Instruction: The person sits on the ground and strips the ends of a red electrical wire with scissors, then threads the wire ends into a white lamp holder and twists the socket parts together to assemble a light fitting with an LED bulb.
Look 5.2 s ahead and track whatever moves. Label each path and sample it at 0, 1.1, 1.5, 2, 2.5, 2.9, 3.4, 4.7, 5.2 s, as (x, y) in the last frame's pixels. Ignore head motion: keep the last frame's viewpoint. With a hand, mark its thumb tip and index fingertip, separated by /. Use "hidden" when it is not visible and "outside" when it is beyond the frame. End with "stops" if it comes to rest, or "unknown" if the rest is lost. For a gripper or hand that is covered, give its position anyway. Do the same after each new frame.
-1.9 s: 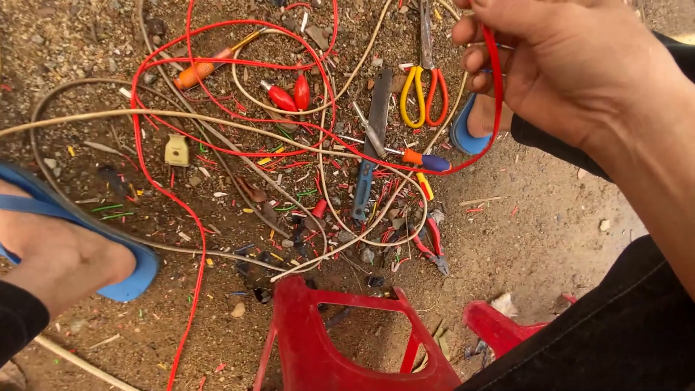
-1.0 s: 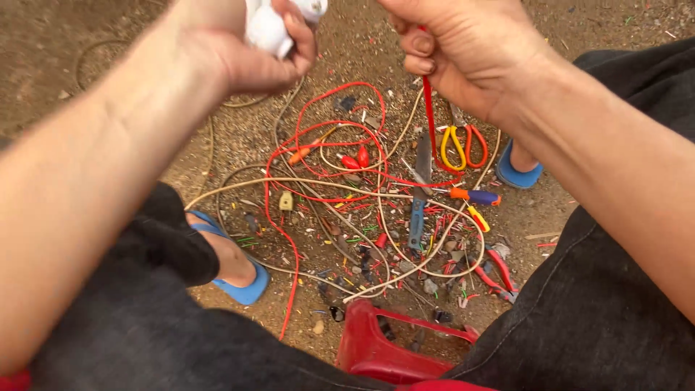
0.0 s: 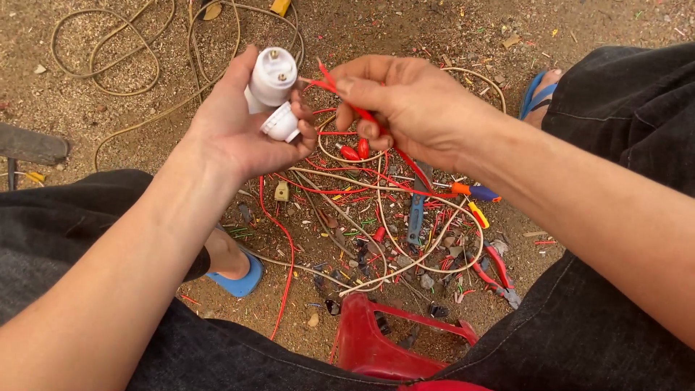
red electrical wire: (410, 165) (413, 170) (403, 176) (402, 178) (403, 179) (403, 177) (403, 177) (397, 175) (411, 173)
white LED bulb with lamp holder: (270, 79) (273, 81) (280, 83) (287, 86) (296, 84) (299, 83) (301, 83) (283, 62) (275, 50)
white lamp holder cap: (282, 123) (273, 118) (281, 126) (288, 130) (292, 128) (293, 126) (294, 128) (311, 96) (333, 85)
left hand: (250, 47)/(292, 73) (267, 57)/(289, 72) (272, 62)/(300, 84) (279, 66)/(307, 90) (287, 66)/(315, 86) (286, 63)/(316, 83) (291, 63)/(319, 85) (255, 40)/(308, 46) (261, 28)/(301, 37)
right hand: (344, 88)/(333, 87) (344, 101)/(333, 93) (329, 101)/(321, 97) (327, 94)/(323, 98) (331, 100)/(327, 100) (335, 100)/(330, 99) (336, 98)/(331, 100) (326, 85)/(337, 87) (333, 100)/(344, 88)

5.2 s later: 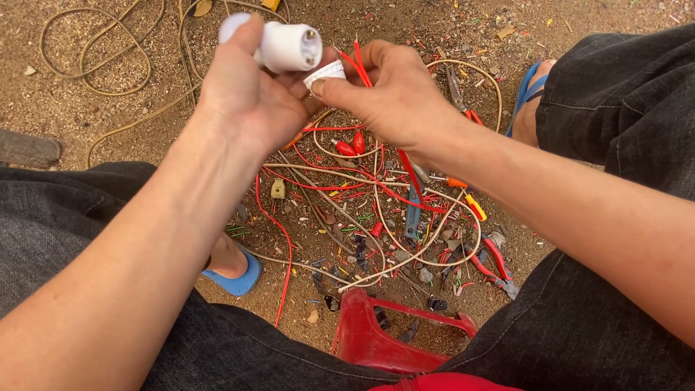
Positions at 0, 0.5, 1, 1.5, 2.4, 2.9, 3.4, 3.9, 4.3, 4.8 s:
red electrical wire: (407, 165) (417, 163) (418, 159) (420, 172) (415, 191) (416, 185) (411, 146) (415, 150) (401, 157) (415, 147)
white LED bulb with lamp holder: (266, 43) (267, 49) (259, 64) (262, 69) (270, 71) (271, 63) (273, 57) (266, 55) (252, 53) (274, 56)
white lamp holder cap: (326, 77) (336, 71) (300, 47) (301, 55) (310, 59) (320, 63) (332, 63) (335, 58) (324, 66) (355, 97)
left hand: (252, 20)/(293, 30) (304, 30)/(304, 40) (284, 28)/(306, 42) (281, 33)/(309, 51) (288, 34)/(319, 56) (309, 50)/(321, 58) (325, 80)/(320, 48) (316, 61)/(318, 46) (299, 50)/(305, 49) (322, 83)/(317, 79)
right hand: (326, 92)/(337, 81) (339, 88)/(348, 69) (346, 54)/(349, 54) (355, 44)/(352, 26) (353, 56)/(353, 58) (365, 71)/(362, 51) (367, 97)/(357, 33) (362, 89)/(345, 57) (353, 96)/(331, 63) (351, 81)/(338, 80)

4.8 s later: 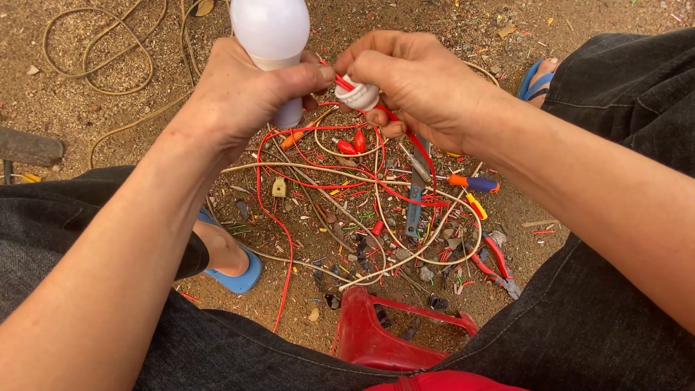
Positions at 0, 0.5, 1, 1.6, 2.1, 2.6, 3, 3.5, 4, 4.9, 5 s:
red electrical wire: (418, 143) (422, 150) (413, 158) (409, 157) (390, 162) (399, 156) (434, 156) (417, 158) (415, 157) (417, 153) (422, 153)
white LED bulb with lamp holder: (274, 52) (262, 57) (253, 49) (289, 78) (287, 63) (282, 59) (276, 52) (264, 52) (207, 38) (266, 66) (248, 58)
white lamp holder cap: (357, 93) (368, 105) (365, 103) (368, 103) (369, 93) (371, 85) (366, 97) (361, 110) (366, 111) (369, 101) (374, 99)
left hand: (323, 79)/(318, 75) (317, 81)/(311, 60) (306, 67)/(306, 56) (336, 79)/(333, 77) (331, 72)/(329, 68) (327, 61)/(333, 62) (329, 64)/(324, 50) (320, 66)/(314, 44) (266, 36)/(255, 28) (307, 73)/(311, 72) (296, 68)/(300, 66)
right hand: (352, 77)/(340, 76) (356, 91)/(353, 89) (352, 85)/(348, 88) (353, 81)/(354, 86) (362, 67)/(350, 82) (368, 57)/(359, 63) (357, 78)/(358, 75) (348, 90)/(349, 93) (351, 90)/(353, 97) (359, 74)/(362, 79) (362, 74)/(363, 78)

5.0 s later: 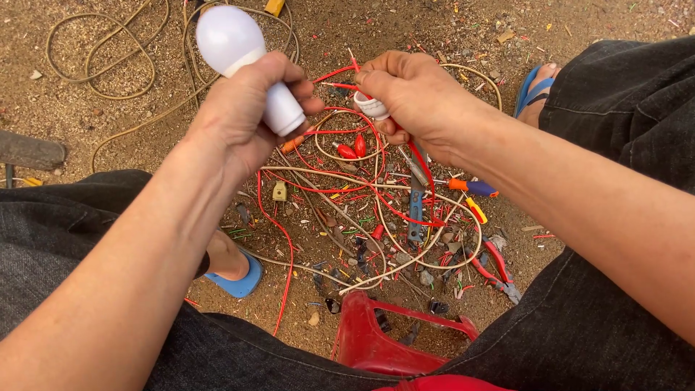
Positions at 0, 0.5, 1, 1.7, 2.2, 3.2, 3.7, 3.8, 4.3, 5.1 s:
red electrical wire: (419, 159) (412, 165) (417, 165) (403, 162) (404, 170) (432, 174) (410, 160) (401, 166) (392, 173) (394, 177)
white LED bulb with lamp holder: (248, 65) (274, 58) (270, 64) (307, 91) (317, 106) (267, 110) (257, 81) (267, 89) (304, 91) (304, 83)
white lamp holder cap: (371, 105) (373, 109) (370, 115) (379, 105) (385, 123) (411, 136) (399, 111) (386, 116) (361, 126) (354, 128)
left hand: (295, 75)/(299, 73) (319, 97)/(321, 61) (313, 106)/(315, 82) (355, 96)/(353, 90) (366, 103)/(357, 100) (304, 94)/(296, 103) (242, 52)/(266, 65) (252, 63)/(273, 76) (281, 62)/(311, 89) (278, 57)/(316, 84)
right hand: (360, 80)/(361, 85) (361, 89)/(355, 98) (354, 98)/(354, 107) (370, 78)/(362, 88) (375, 87)/(371, 90) (384, 111)/(385, 119) (362, 65)/(365, 84) (346, 68)/(354, 87) (319, 87)/(339, 96) (321, 91)/(334, 100)

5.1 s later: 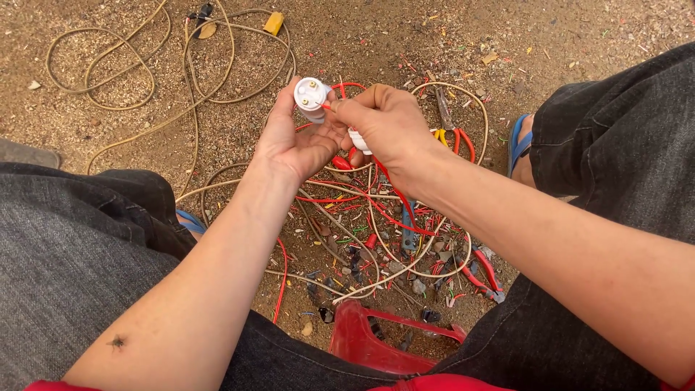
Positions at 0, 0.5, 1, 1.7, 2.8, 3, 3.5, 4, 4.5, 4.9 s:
red electrical wire: (393, 185) (391, 187) (392, 184) (407, 196) (412, 198) (412, 198) (410, 199) (409, 198) (407, 191) (399, 179)
white LED bulb with lamp holder: (313, 101) (313, 108) (316, 109) (318, 95) (313, 85) (313, 83) (314, 85) (311, 76) (308, 69) (305, 59)
white lamp holder cap: (359, 141) (355, 144) (356, 141) (358, 135) (362, 132) (362, 132) (362, 134) (365, 136) (367, 134) (372, 135)
left hand: (292, 78)/(323, 102) (296, 88)/(323, 114) (305, 86)/(325, 120) (304, 74)/(329, 96) (303, 68)/(331, 86) (303, 66)/(331, 83) (306, 71)/(332, 84) (307, 68)/(332, 81) (308, 66)/(324, 72) (308, 65)/(320, 72)
right hand: (332, 110)/(343, 117) (324, 112)/(334, 121) (324, 108)/(335, 117) (336, 106)/(346, 112) (340, 101)/(357, 106) (340, 100)/(356, 105) (342, 104)/(356, 107) (347, 105)/(357, 109) stops

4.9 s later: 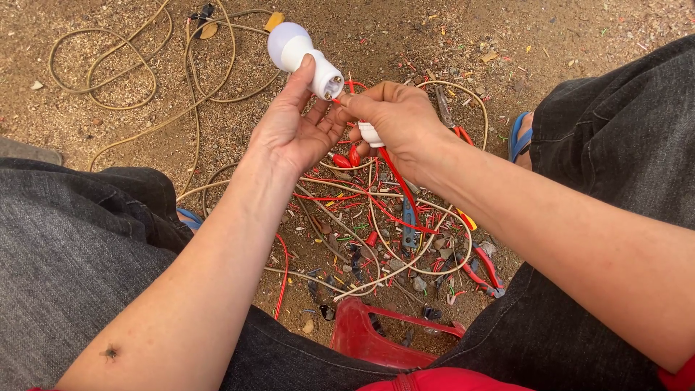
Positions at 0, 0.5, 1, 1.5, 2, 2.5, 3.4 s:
red electrical wire: (399, 179) (419, 181) (414, 170) (412, 168) (411, 170) (406, 174) (400, 169)
white LED bulb with lamp holder: (304, 59) (304, 63) (310, 65) (312, 77) (310, 72) (301, 81) (318, 100)
left hand: (308, 64)/(320, 71) (308, 66)/(316, 72) (312, 65)/(322, 75) (312, 68)/(320, 79) (317, 67)/(321, 83) (309, 67)/(312, 83) (307, 73)/(332, 102)
right hand: (348, 101)/(354, 107) (352, 103)/(360, 106) (350, 107)/(360, 111) (349, 108)/(360, 113) (349, 111)/(359, 115) (348, 115)/(355, 121) (336, 101)/(345, 110)

